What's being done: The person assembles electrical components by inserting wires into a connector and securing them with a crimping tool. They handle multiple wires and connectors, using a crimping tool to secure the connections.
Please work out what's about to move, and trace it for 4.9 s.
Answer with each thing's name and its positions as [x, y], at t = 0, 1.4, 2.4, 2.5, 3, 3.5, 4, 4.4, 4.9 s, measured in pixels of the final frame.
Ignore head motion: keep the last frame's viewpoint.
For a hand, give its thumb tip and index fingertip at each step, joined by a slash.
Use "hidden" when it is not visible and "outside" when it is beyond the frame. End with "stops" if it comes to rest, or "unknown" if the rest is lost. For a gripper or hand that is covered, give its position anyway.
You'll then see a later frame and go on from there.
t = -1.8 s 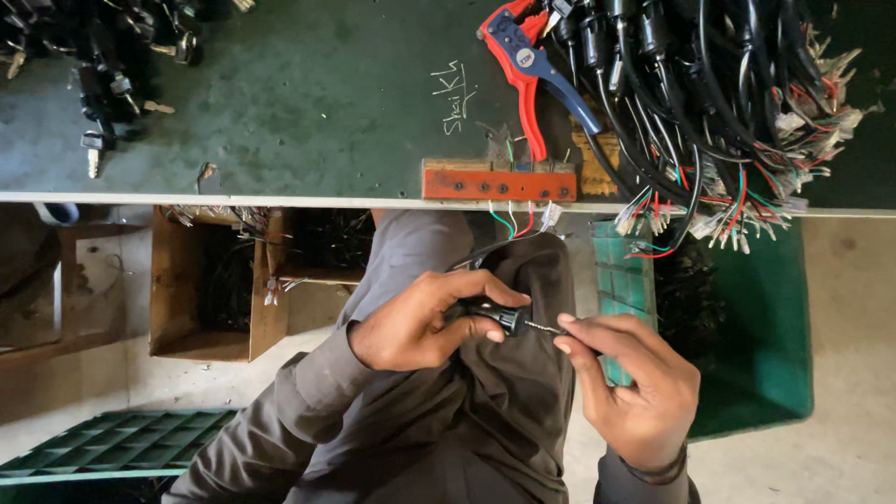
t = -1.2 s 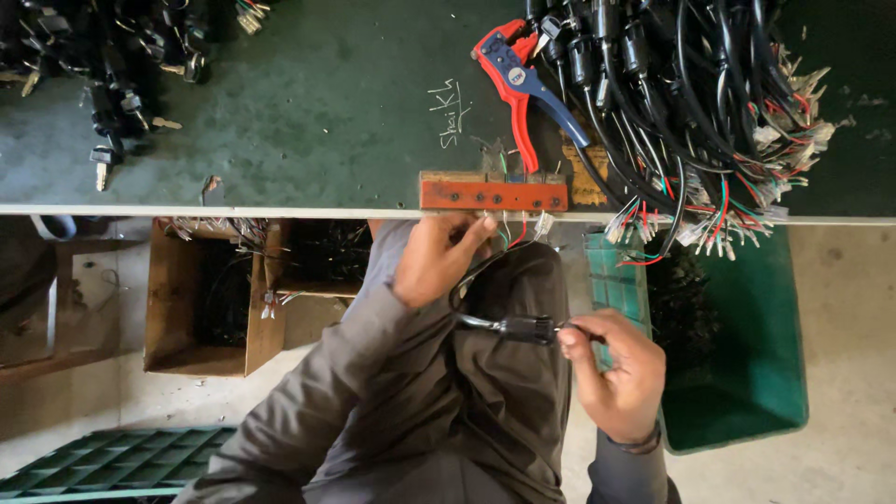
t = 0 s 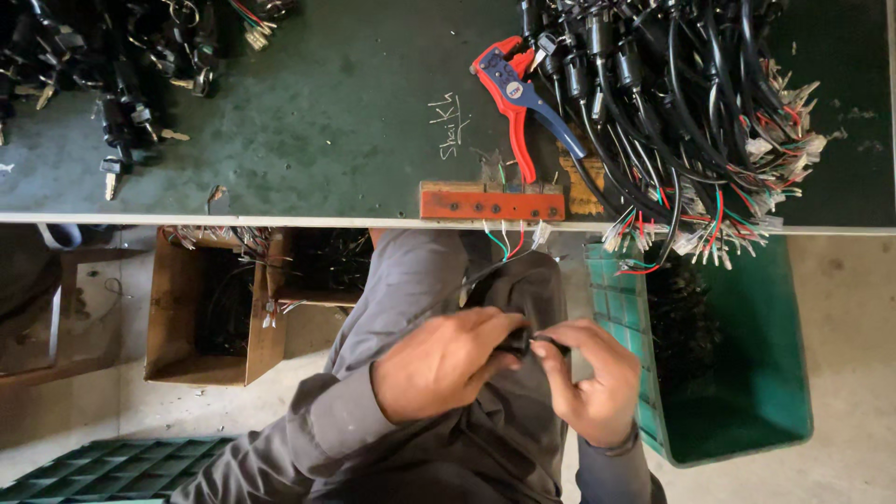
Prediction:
black ignition switch with cable: hidden hidden [463, 319] [470, 315] [463, 318] [468, 336] [445, 280] [451, 259] [450, 249]
right hand: [545, 341]/[550, 339] [543, 316]/[521, 316] [533, 322]/[511, 320] [519, 329]/[500, 325] [541, 329]/[535, 321] [524, 372]/[531, 346] [519, 269]/[535, 283] [502, 247]/[514, 255] [502, 243]/[511, 238]

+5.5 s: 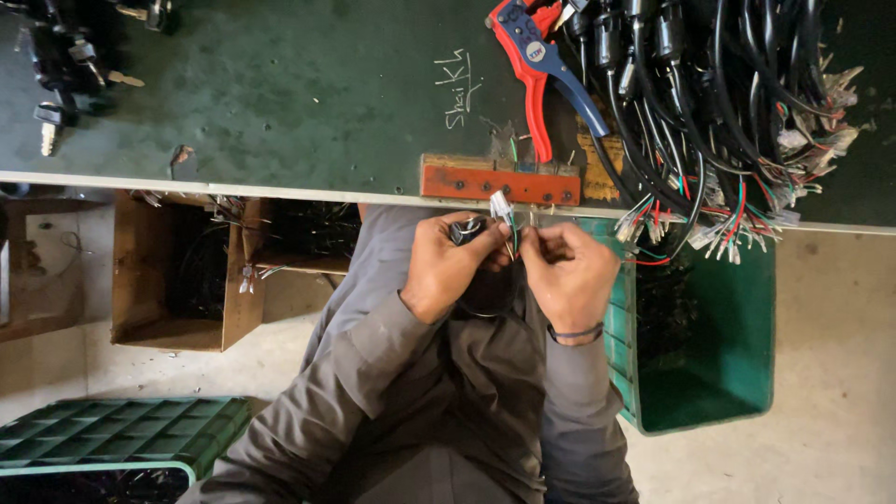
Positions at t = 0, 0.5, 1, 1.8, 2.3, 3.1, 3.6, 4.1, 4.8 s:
black ignition switch with cable: [468, 232] [465, 230] [465, 228] [467, 226] [463, 233] [518, 322] [525, 330] [554, 333] [555, 332]
black-headed keys on ring: hidden hidden hidden hidden hidden [539, 323] [569, 327] [598, 333] [629, 330]
left hand: [503, 226]/[506, 237] [504, 222]/[508, 230] [502, 221]/[505, 227] [504, 220]/[505, 228] [500, 237]/[494, 221] [485, 337]/[523, 316] [525, 354]/[536, 313] [549, 356]/[554, 318] [533, 352]/[552, 312]
right hand: [529, 229]/[537, 237] [540, 202]/[547, 198] [555, 219]/[558, 218] [551, 225]/[546, 234] [512, 220]/[504, 223] [516, 337]/[522, 319] [585, 320]/[569, 316] [628, 318]/[623, 311] [671, 312]/[662, 304]

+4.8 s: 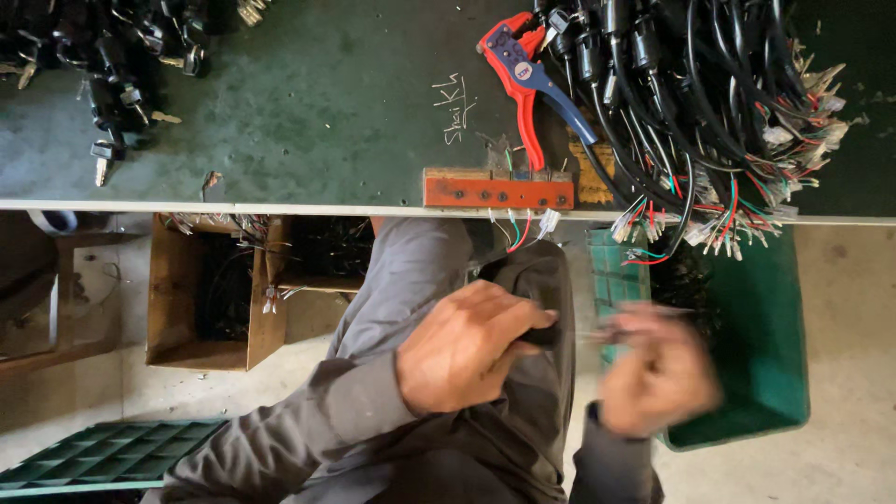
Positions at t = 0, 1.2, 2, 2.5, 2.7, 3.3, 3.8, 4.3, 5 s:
black ignition switch with cable: [540, 333] [513, 332] [488, 434] [557, 352] [516, 332] [516, 322] [526, 311] [523, 312] [503, 338]
black-headed keys on ring: [619, 333] [537, 373] [514, 395] hidden hidden hidden hidden hidden hidden
left hand: [521, 355]/[536, 314] [473, 343]/[516, 318] [498, 477]/[503, 428] [470, 406]/[476, 343] [511, 350]/[500, 309] [510, 276]/[516, 297] [521, 297]/[527, 273] [518, 302]/[524, 290] [496, 345]/[499, 326]
right hand: [658, 314]/[650, 307] [535, 326]/[530, 371] [534, 470]/[522, 414] [557, 370]/[544, 336] [530, 358]/[523, 323] [544, 304]/[513, 308] [555, 293]/[520, 299] [548, 295]/[512, 284] [523, 315]/[506, 324]

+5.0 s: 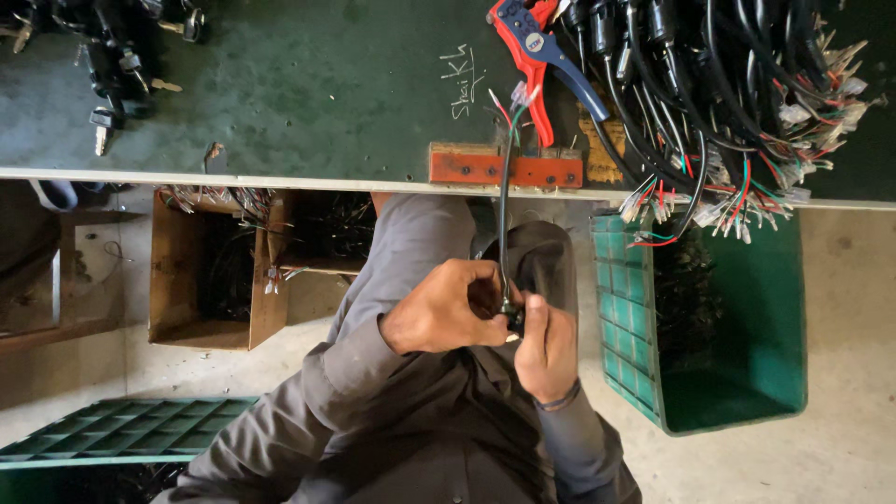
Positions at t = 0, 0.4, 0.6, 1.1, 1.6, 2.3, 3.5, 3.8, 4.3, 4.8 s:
black ignition switch with cable: [512, 319] [505, 319] [504, 318] [504, 322] [486, 320] [493, 329] [502, 340] [491, 326] [423, 339] [268, 324]
left hand: [506, 326]/[509, 307] [505, 333]/[509, 310] [506, 334]/[511, 312] [511, 337]/[511, 314] [504, 349]/[507, 320] [500, 343]/[505, 320] [510, 350]/[508, 329] [488, 319]/[489, 310] [455, 362]/[452, 348] [243, 310]/[265, 308]
right hand: [533, 297]/[514, 305] [524, 301]/[513, 311] [528, 302]/[521, 304] [526, 303]/[517, 312] [516, 317]/[521, 314] [516, 307]/[509, 322] [515, 327]/[515, 305] [514, 345]/[504, 323] [481, 353]/[478, 354] [516, 317]/[512, 298]

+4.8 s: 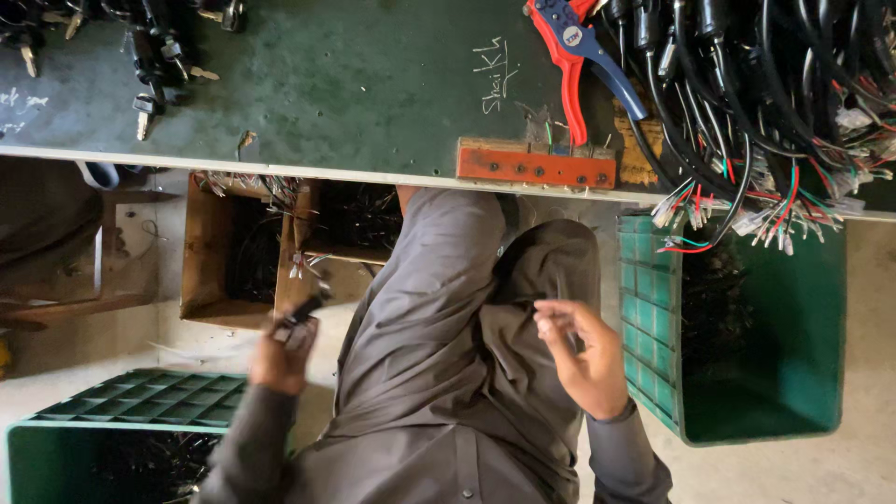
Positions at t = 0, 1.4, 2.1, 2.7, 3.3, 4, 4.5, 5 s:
black ignition switch with cable: hidden hidden [513, 275] [495, 269] [481, 225] [504, 231] [504, 226] [505, 222]
left hand: [274, 300]/[295, 299] [434, 171]/[459, 165] [548, 283]/[549, 259] [539, 276]/[536, 270] [528, 221]/[526, 222] [541, 222]/[547, 236] [540, 218]/[540, 233] [540, 216]/[539, 235]
right hand: [541, 322]/[538, 302] [575, 320]/[564, 304] [539, 324]/[521, 308] [552, 302]/[557, 276] [550, 222]/[556, 232] [567, 213]/[578, 207] [563, 222]/[568, 228] [546, 197]/[564, 189]

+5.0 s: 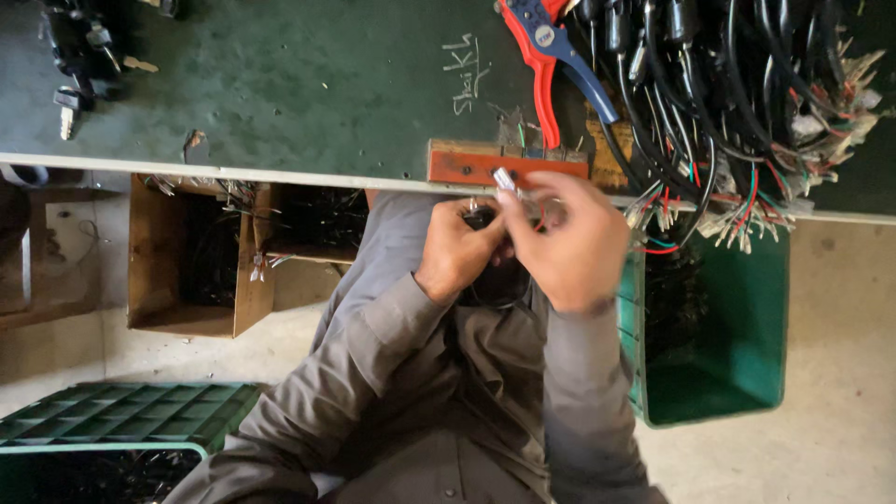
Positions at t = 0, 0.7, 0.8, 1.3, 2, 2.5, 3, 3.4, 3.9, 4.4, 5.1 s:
black ignition switch with cable: [479, 218] [477, 215] [478, 215] [472, 215] [508, 309] [512, 306] [508, 289] [510, 302] [524, 322] [519, 332] [502, 321]
black-headed keys on ring: hidden hidden hidden hidden [532, 305] [551, 303] [568, 336] [550, 326] [542, 349] [537, 359] [515, 352]
left hand: [514, 211]/[512, 230] [517, 208]/[513, 224] [516, 207]/[511, 223] [501, 207]/[494, 207] [507, 333]/[522, 299] [520, 333]/[514, 300] [500, 309]/[525, 276] [502, 319]/[530, 287] [494, 336]/[539, 303] [500, 350]/[526, 312] [513, 327]/[520, 285]
right hand: [521, 194]/[539, 186] [554, 228]/[540, 227] [533, 228]/[520, 229] [516, 211]/[504, 213] [535, 308]/[531, 314] [553, 308]/[549, 299] [574, 316]/[576, 335] [550, 323]/[567, 345] [553, 315]/[541, 359] [547, 324]/[536, 355] [527, 313]/[523, 345]

